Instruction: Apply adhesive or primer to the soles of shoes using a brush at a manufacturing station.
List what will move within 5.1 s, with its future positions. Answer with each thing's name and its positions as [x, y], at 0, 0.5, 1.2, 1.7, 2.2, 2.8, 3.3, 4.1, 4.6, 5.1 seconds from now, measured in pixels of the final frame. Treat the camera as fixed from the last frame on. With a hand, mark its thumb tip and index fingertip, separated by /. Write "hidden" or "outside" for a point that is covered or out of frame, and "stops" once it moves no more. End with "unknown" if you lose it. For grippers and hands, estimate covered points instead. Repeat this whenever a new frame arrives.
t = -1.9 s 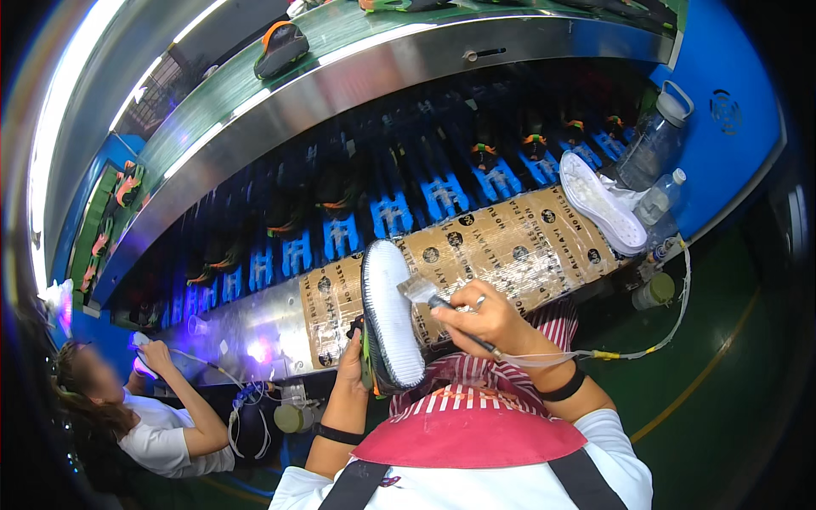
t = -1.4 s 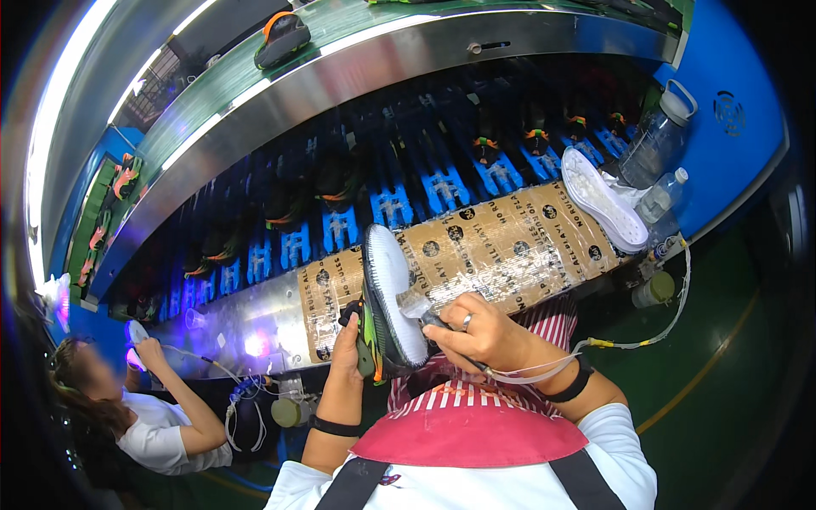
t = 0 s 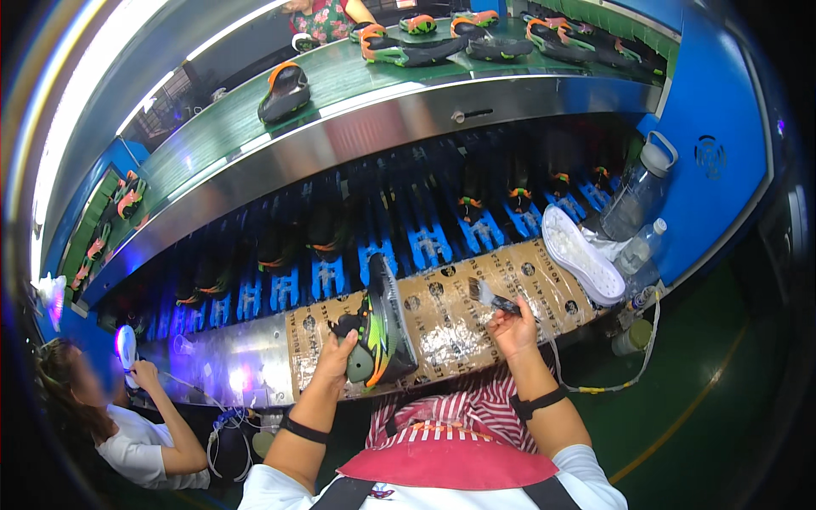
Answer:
black-green shoe with white bottom: [381, 326] [407, 218] [417, 213] [412, 220] stops
left hand: [356, 331]/[358, 324] [403, 210]/[385, 195] [410, 232]/[395, 210] [336, 321]/[322, 303] [342, 346]/[328, 332] [346, 344]/[333, 331] [348, 346]/[335, 332] [341, 348]/[329, 334] stops

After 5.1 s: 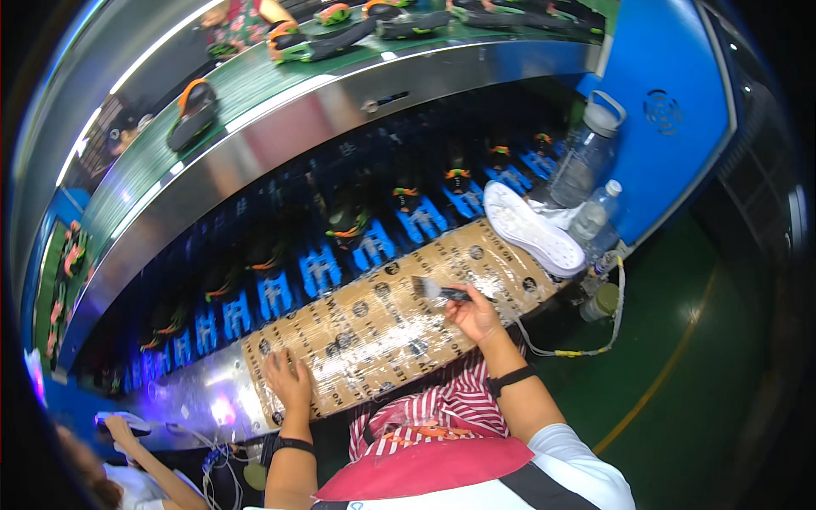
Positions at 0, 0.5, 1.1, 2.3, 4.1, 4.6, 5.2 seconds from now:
glue brush with feed tube: [442, 292] [441, 292] [507, 305] [518, 345] [505, 353] [495, 347] [494, 352]
left hand: [299, 364]/[285, 352] [299, 362]/[286, 350] [294, 360]/[280, 347] [541, 359]/[545, 367] [530, 362]/[532, 371] [523, 359]/[528, 368] [521, 358]/[526, 364]
right hand: [471, 283]/[452, 286] [471, 284]/[450, 286] [527, 312]/[518, 303] [529, 363]/[532, 346] [516, 374]/[512, 354] [506, 366]/[507, 350] [501, 371]/[498, 352]

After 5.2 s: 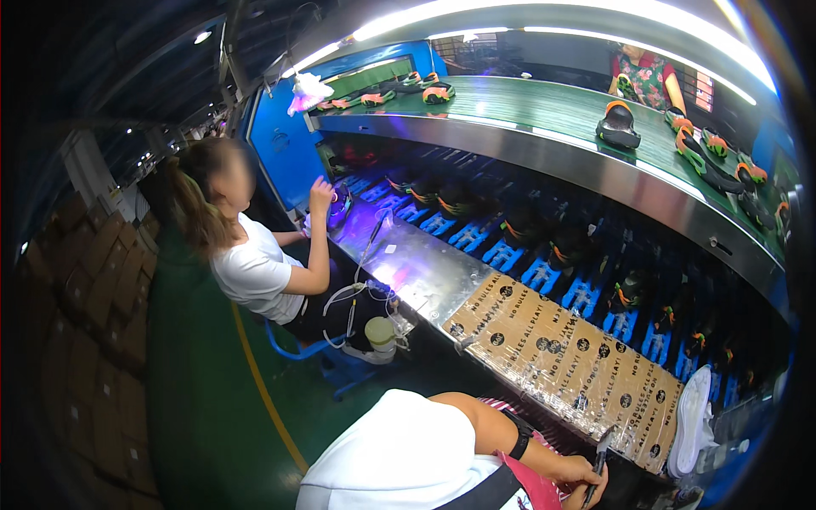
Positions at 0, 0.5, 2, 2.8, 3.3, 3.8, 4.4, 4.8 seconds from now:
glue brush with feed tube: [600, 455] [598, 453] [602, 410] [578, 407] [575, 408] stops
left hand: [600, 479]/[595, 487] [597, 476]/[591, 487] [549, 418]/[555, 427] [538, 406]/[538, 419] [536, 417]/[544, 426] [544, 418]/[548, 430] [540, 416]/[541, 432] [540, 418]/[540, 434]
right hand: [588, 470]/[600, 458] [586, 468]/[606, 454] [606, 423]/[608, 418] [585, 417]/[583, 412] [582, 415]/[578, 412] stops

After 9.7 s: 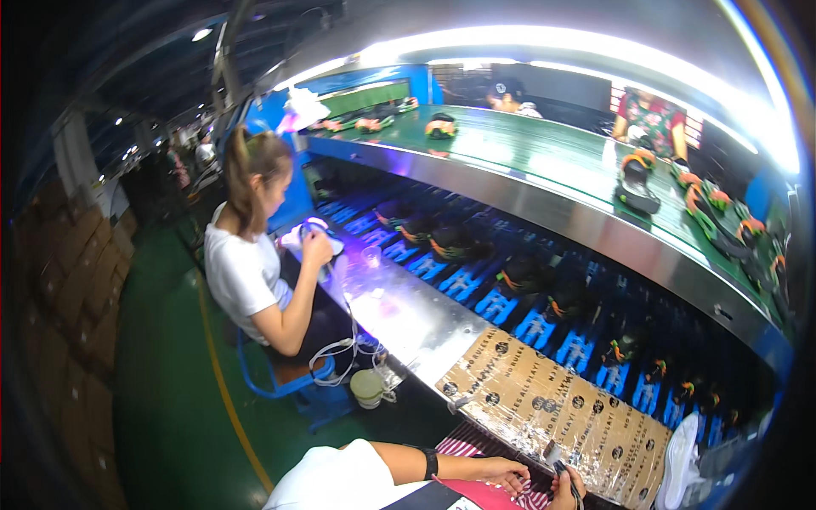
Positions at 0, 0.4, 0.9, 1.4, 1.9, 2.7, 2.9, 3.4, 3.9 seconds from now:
glue brush with feed tube: [560, 465] [565, 468] [579, 477] [598, 491] [583, 464] [595, 465] [598, 469] [577, 477] [572, 486]
black sole with orange heel: [441, 126] [441, 126] [441, 126] [441, 126] [450, 123] [466, 139] [461, 201] [519, 395] [533, 410]
left hand: [527, 470]/[526, 482] [525, 469]/[526, 481] [590, 314]/[597, 288] [507, 163]/[498, 151] [454, 140]/[440, 115] [451, 145]/[452, 150] [445, 248]/[445, 248] [477, 413]/[476, 406] [522, 408]/[540, 421]
right hand: [567, 472]/[564, 469] [570, 477]/[572, 471] [582, 486]/[584, 481] [600, 499]/[605, 493] [585, 475]/[588, 471] [598, 476]/[601, 470] [601, 481]/[605, 473] [580, 491]/[584, 482] [571, 501]/[579, 493]

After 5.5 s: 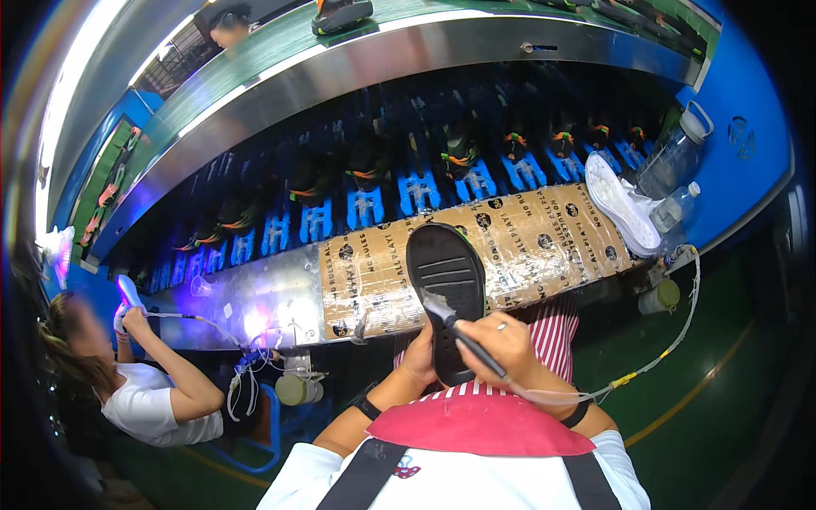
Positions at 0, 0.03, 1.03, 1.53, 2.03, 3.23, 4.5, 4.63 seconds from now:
glue brush with feed tube: [451, 323] [450, 328] [448, 336] [444, 343] [438, 372] [438, 380] [451, 289] [456, 268]
black sole with orange heel: [447, 293] [447, 292] [397, 279] [378, 273] [417, 286] [464, 320] [424, 302] [431, 301]
left hand: [427, 316]/[458, 314] [427, 316]/[458, 315] [390, 298]/[437, 289] [365, 294]/[420, 283] [386, 294]/[425, 284] [439, 309]/[447, 318] [395, 313]/[439, 300] [401, 314]/[446, 302]
right hand: [468, 340]/[468, 323] [466, 345]/[465, 328] [459, 352]/[457, 335] [460, 356]/[452, 342] [454, 378]/[443, 363] [455, 381]/[438, 370] [466, 300]/[465, 287] [461, 286]/[464, 272]

